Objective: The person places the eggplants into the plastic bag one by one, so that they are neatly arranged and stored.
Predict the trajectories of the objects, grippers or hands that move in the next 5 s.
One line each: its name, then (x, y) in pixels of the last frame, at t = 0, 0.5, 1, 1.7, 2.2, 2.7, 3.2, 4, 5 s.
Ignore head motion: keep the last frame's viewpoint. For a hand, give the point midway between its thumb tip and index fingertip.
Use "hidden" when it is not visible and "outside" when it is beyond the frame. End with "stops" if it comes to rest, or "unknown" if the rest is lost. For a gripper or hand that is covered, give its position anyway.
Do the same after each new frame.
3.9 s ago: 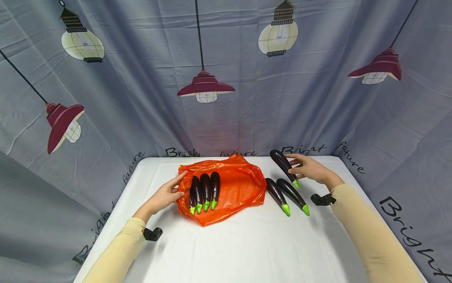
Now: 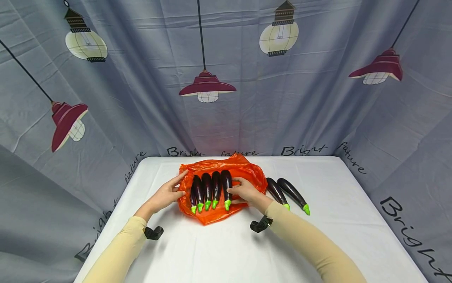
right hand: (233, 185) (232, 185) (231, 186) (232, 186) (233, 185) (236, 185) (242, 182) (273, 171) (294, 178)

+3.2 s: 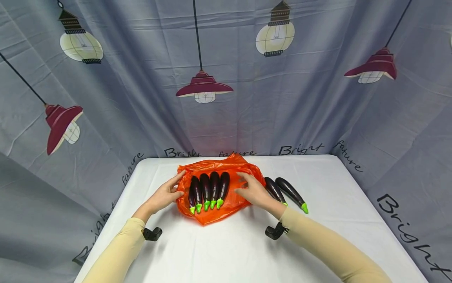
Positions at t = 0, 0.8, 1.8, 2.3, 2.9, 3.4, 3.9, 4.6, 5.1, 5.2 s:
right hand: (240, 182) (271, 171) (292, 178) (292, 184) (294, 190) (294, 190) stops

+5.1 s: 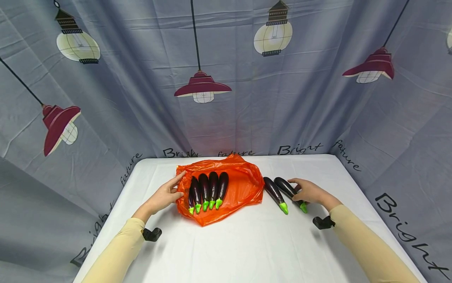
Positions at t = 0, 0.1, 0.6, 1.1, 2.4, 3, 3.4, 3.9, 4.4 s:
dark purple eggplant with green stem: (291, 193) (291, 193) (291, 192) (291, 192) (281, 183) (263, 185) (252, 185) (243, 185) (235, 184)
right hand: (295, 191) (296, 191) (296, 192) (297, 190) (289, 182) (271, 185) (260, 185) (250, 184) (241, 182)

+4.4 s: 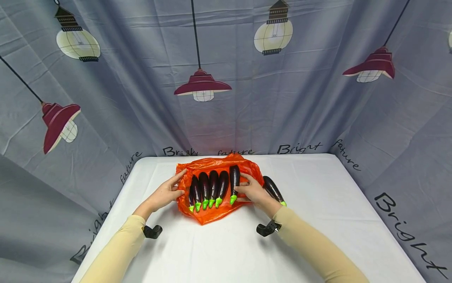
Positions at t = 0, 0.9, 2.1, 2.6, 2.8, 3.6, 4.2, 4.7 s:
right hand: (241, 181) (239, 185) (238, 186) (240, 185) (240, 184) (248, 179) (259, 176) (272, 173)

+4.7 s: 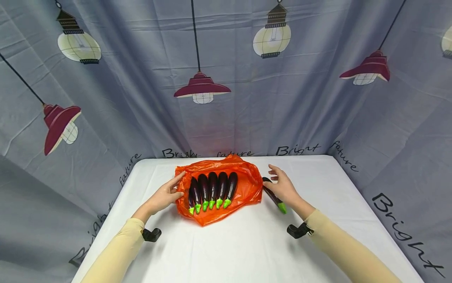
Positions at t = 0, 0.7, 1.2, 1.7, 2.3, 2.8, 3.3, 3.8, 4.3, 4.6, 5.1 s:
right hand: (271, 174) (279, 179) (281, 182) (282, 183) (281, 187) (282, 188) (281, 189) stops

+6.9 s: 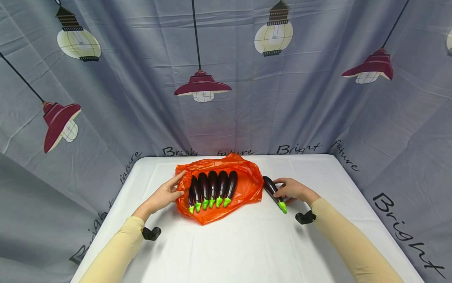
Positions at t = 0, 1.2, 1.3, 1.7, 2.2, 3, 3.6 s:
dark purple eggplant with green stem: (275, 192) (278, 187) (278, 185) (277, 179) (271, 176) (255, 181) (247, 186)
right hand: (278, 191) (282, 184) (283, 183) (283, 178) (278, 175) (262, 179) (253, 184)

